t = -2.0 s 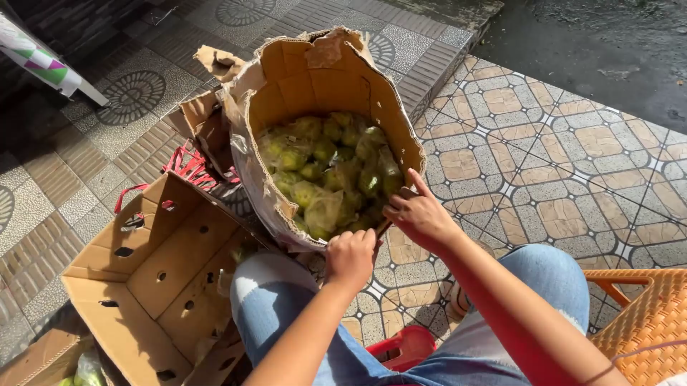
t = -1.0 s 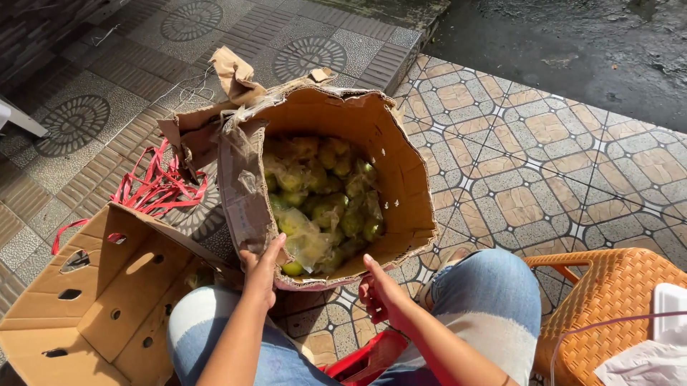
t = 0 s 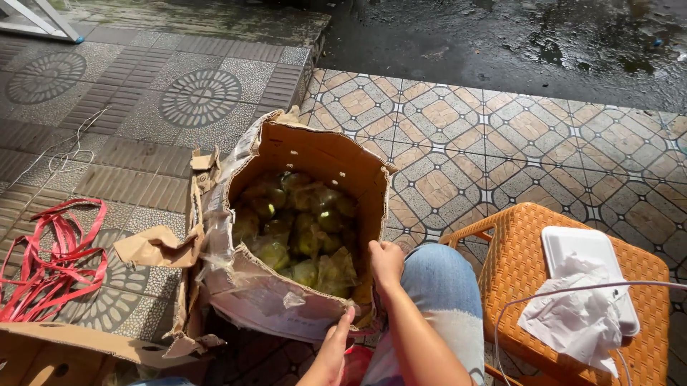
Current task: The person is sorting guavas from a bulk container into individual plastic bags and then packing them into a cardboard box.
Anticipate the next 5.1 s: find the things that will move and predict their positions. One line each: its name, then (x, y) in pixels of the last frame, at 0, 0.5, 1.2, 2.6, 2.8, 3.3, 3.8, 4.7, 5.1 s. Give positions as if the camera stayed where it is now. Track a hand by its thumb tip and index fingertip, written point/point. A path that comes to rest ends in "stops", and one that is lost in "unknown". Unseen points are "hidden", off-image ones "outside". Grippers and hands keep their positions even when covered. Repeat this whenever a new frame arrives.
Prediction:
large torn cardboard box of guavas: (297, 227) (299, 235) (308, 253) (300, 240) (306, 235) (293, 249) (288, 250) (289, 246) (284, 244)
cardboard box with vent holes: (81, 359) (81, 359) (81, 359) (81, 359) outside outside (11, 371) (53, 329) (66, 304)
left hand: (350, 307)/(355, 317) (318, 350)/(297, 325) (327, 347)/(321, 357) (276, 332)/(284, 333) outside unknown
right hand: (373, 246)/(382, 258) (371, 252)/(384, 251) (395, 262)/(402, 254) (378, 242)/(383, 232) (384, 245)/(394, 235) (350, 293)/(360, 268) (340, 289)/(345, 267) (337, 286)/(341, 268) (334, 283)/(337, 264)

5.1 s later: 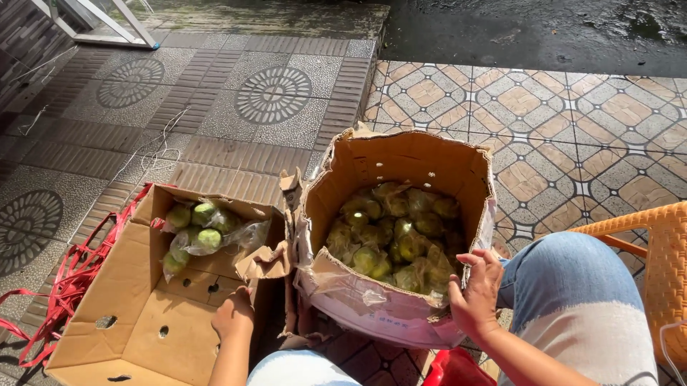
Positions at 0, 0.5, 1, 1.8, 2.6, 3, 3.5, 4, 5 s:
large torn cardboard box of guavas: (394, 238) (410, 248) (426, 250) (414, 255) (414, 247) (414, 250) (410, 243) stops
left hand: (237, 291)/(252, 301) outside outside (388, 299)/(395, 290) (303, 330)/(269, 341) (281, 288)/(244, 289) (306, 272)/(292, 265) (396, 282)/(394, 276) (368, 234)/(398, 238)
right hand: (455, 281)/(459, 260) (390, 326)/(391, 296) (416, 344)/(412, 342) (446, 356)/(434, 331) (448, 354)/(436, 321) (454, 362)/(448, 332) (394, 270)/(388, 259) (356, 272)/(361, 279) (430, 212)/(420, 225)

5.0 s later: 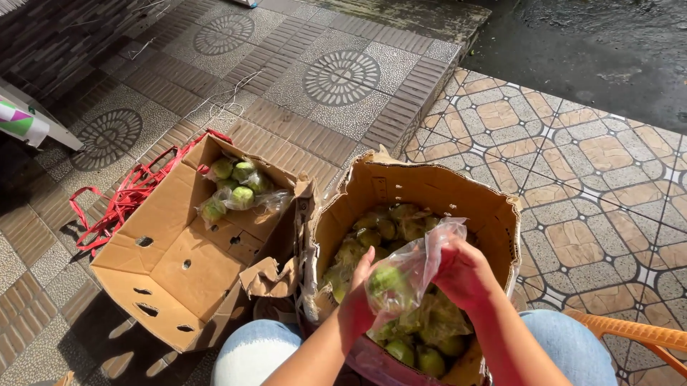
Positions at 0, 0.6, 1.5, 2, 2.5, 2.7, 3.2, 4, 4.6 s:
guava in clear plastic bag: (391, 287) (398, 251) (406, 260) (385, 244) (392, 247) (397, 247) (406, 242) (416, 240) (411, 248)
left hand: (374, 247)/(405, 261) (401, 255)/(387, 237) (383, 251)/(379, 264) (397, 260)/(363, 227) (402, 266)/(381, 230) (403, 264)/(391, 237) (419, 283)/(373, 227) (410, 272)/(396, 271) (382, 244)/(385, 260)
right hand: (444, 248)/(428, 258) (438, 252)/(429, 233) (434, 256)/(414, 232) (420, 260)/(420, 241) (426, 260)/(417, 254) (419, 271)/(406, 251) (422, 262)/(418, 245) (442, 260)/(422, 232) (431, 271)/(419, 240)

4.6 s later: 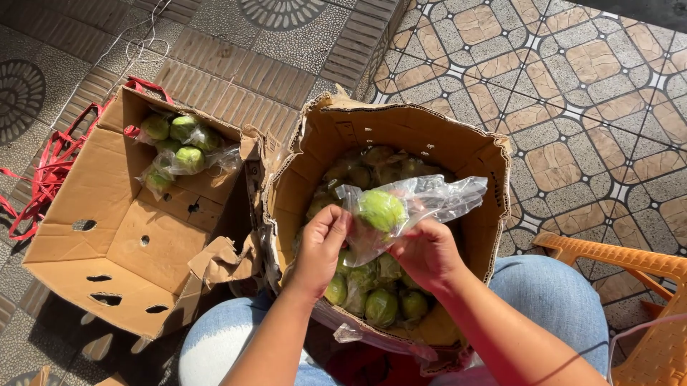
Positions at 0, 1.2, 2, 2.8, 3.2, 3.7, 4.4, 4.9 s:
guava in clear plastic bag: (381, 211) (371, 194) (321, 202) (378, 228) (379, 213) (364, 215) (363, 226) (361, 223)
left hand: (347, 213)/(352, 230) (305, 207)/(309, 229) (345, 223)/(274, 192) (344, 233)/(349, 239) (342, 214)/(346, 210) (325, 213)/(325, 218) (313, 213)/(318, 219) (359, 218)/(343, 199)
right hand: (405, 234)/(391, 199) (443, 186)/(418, 175) (552, 221)/(639, 219) (403, 236)/(371, 215) (384, 233)/(383, 198) (416, 208)/(386, 194) (408, 206)/(385, 216) (412, 200)/(403, 208)

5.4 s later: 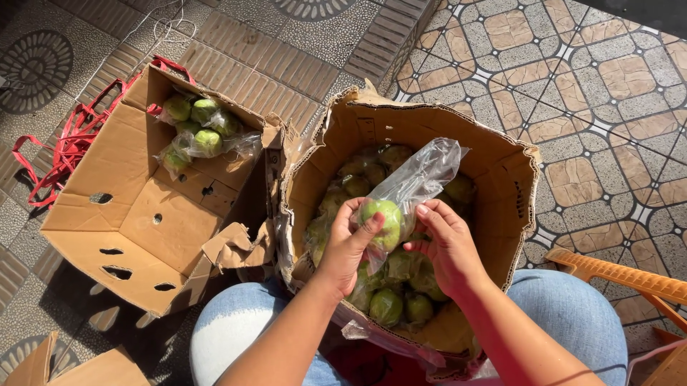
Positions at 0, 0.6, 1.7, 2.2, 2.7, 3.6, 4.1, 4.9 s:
guava in clear plastic bag: (382, 222) (369, 211) (405, 219) (395, 223) (380, 220) (381, 242) (389, 253) (399, 224)
left hand: (380, 213)/(370, 203) (378, 209)/(349, 190) (400, 251)/(382, 197) (377, 216)/(371, 222) (342, 197)/(342, 205) (345, 202)/(342, 209) (346, 208)/(342, 219) (400, 245)/(370, 199)
right hand: (417, 209)/(415, 211) (430, 200)/(431, 206) (427, 204)/(395, 213) (424, 205)/(386, 229) (412, 218)/(385, 249) (398, 233)/(378, 220) (419, 244)/(386, 238) (404, 234)/(411, 207)

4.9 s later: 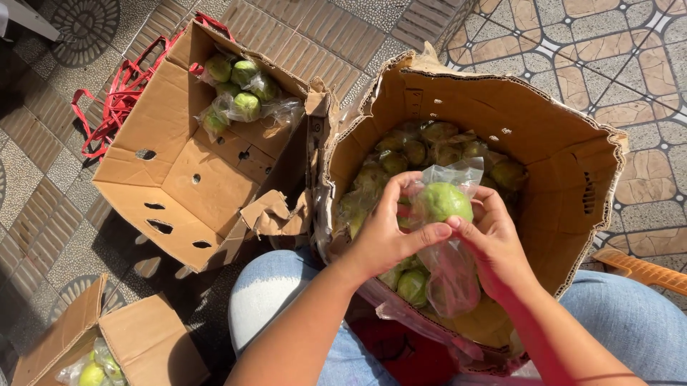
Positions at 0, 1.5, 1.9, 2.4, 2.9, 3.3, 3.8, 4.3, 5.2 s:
guava in clear plastic bag: (444, 207) (418, 197) (412, 202) (256, 82) (269, 144) (301, 120) hidden hidden hidden
guava in clear plastic bag: hidden hidden hidden hidden hidden hidden hidden (428, 182) (456, 175)
left hand: (448, 231)/(416, 177) (391, 180)/(412, 194) (390, 181)/(421, 199) (223, 89)/(262, 69) (270, 136)/(251, 147) (281, 133)/(269, 152) (375, 81)/(380, 79) (439, 185)/(434, 175) (444, 170)/(437, 176)
right hand: (450, 219)/(460, 191) (426, 293)/(450, 260) (435, 282)/(453, 271) (490, 235)/(478, 217) (484, 207)/(478, 199) (464, 208)/(458, 203) (517, 212)/(523, 182) (548, 209)/(548, 175) (550, 202)/(550, 166)

